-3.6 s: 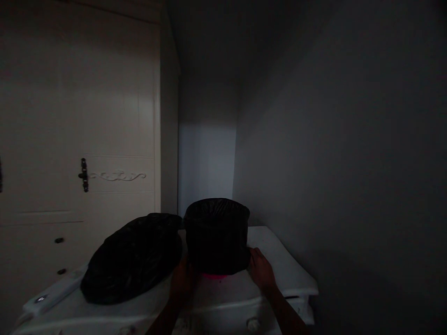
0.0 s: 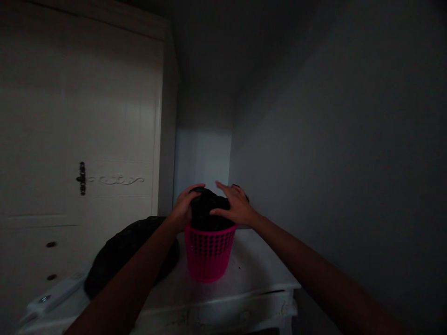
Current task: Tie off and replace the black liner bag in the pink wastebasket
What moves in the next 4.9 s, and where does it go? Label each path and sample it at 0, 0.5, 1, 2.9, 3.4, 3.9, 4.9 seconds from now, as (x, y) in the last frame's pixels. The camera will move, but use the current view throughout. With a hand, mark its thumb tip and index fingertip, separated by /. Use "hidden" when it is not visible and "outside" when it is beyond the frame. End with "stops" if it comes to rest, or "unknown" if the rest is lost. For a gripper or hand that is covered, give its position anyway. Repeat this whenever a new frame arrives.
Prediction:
black liner bag with trash: (211, 210) (211, 215) (211, 213) (210, 215) (209, 214) (209, 218) (212, 221)
left hand: (202, 193)/(204, 186) (201, 198)/(204, 198) (195, 200)/(189, 197) (213, 198)/(213, 201) (208, 199)/(208, 199) (208, 208)/(212, 200) (183, 206)/(185, 207)
right hand: (217, 206)/(219, 191) (206, 222)/(212, 213) (241, 203)/(241, 201) (208, 205)/(206, 198) (205, 201)/(205, 205) (206, 208)/(205, 210) (232, 214)/(230, 216)

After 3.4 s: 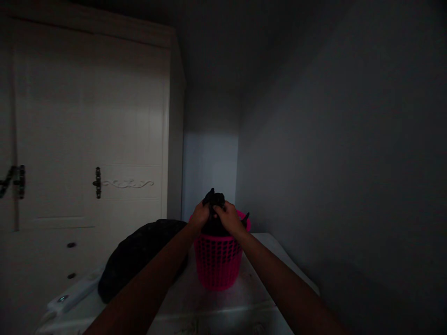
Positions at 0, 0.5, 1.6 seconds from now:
black liner bag with trash: (217, 218) (217, 222) (221, 226)
left hand: (216, 203)/(216, 203) (216, 212)/(220, 204) (191, 210)/(193, 211)
right hand: (213, 205)/(213, 209) (214, 213)/(213, 214) (241, 219)/(239, 221)

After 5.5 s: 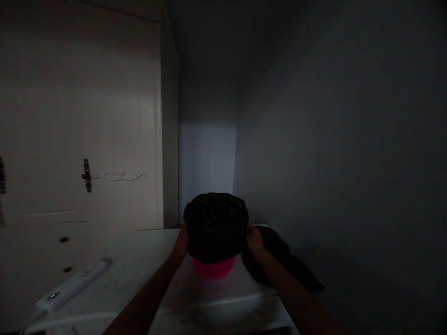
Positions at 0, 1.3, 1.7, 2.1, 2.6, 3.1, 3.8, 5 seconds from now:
empty black liner bag: (216, 226) (215, 237) stops
left hand: (189, 223)/(194, 220) (211, 207)/(213, 209) (186, 266)/(184, 256) (184, 267)/(184, 257) (186, 268)/(186, 258) (186, 267)/(184, 257) (184, 269)/(184, 268) (184, 269)/(184, 267)

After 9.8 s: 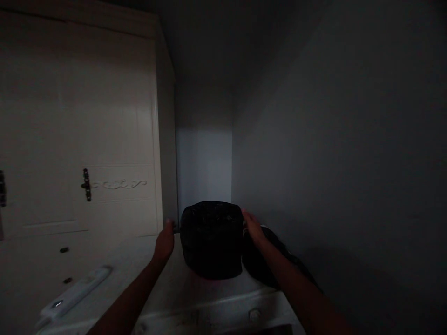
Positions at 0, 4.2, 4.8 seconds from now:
black liner bag with trash: (274, 261) (213, 210) (209, 215)
left hand: (173, 224)/(179, 227) (209, 202)/(208, 199) (201, 207)/(206, 202)
right hand: (243, 211)/(239, 219) (216, 201)/(217, 205) (208, 225)/(209, 205)

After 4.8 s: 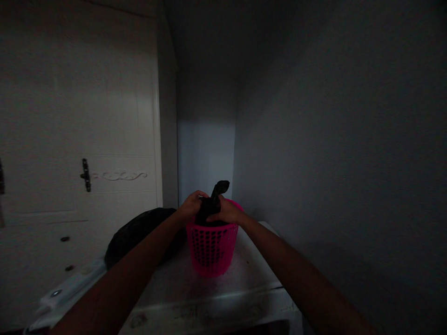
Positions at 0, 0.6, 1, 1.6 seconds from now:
left hand: (203, 202)/(208, 198) (196, 202)/(197, 201) (207, 209)/(208, 195) (191, 199)/(195, 198)
right hand: (209, 221)/(211, 201) (229, 208)/(221, 203) (224, 206)/(220, 209) (229, 207)/(228, 211)

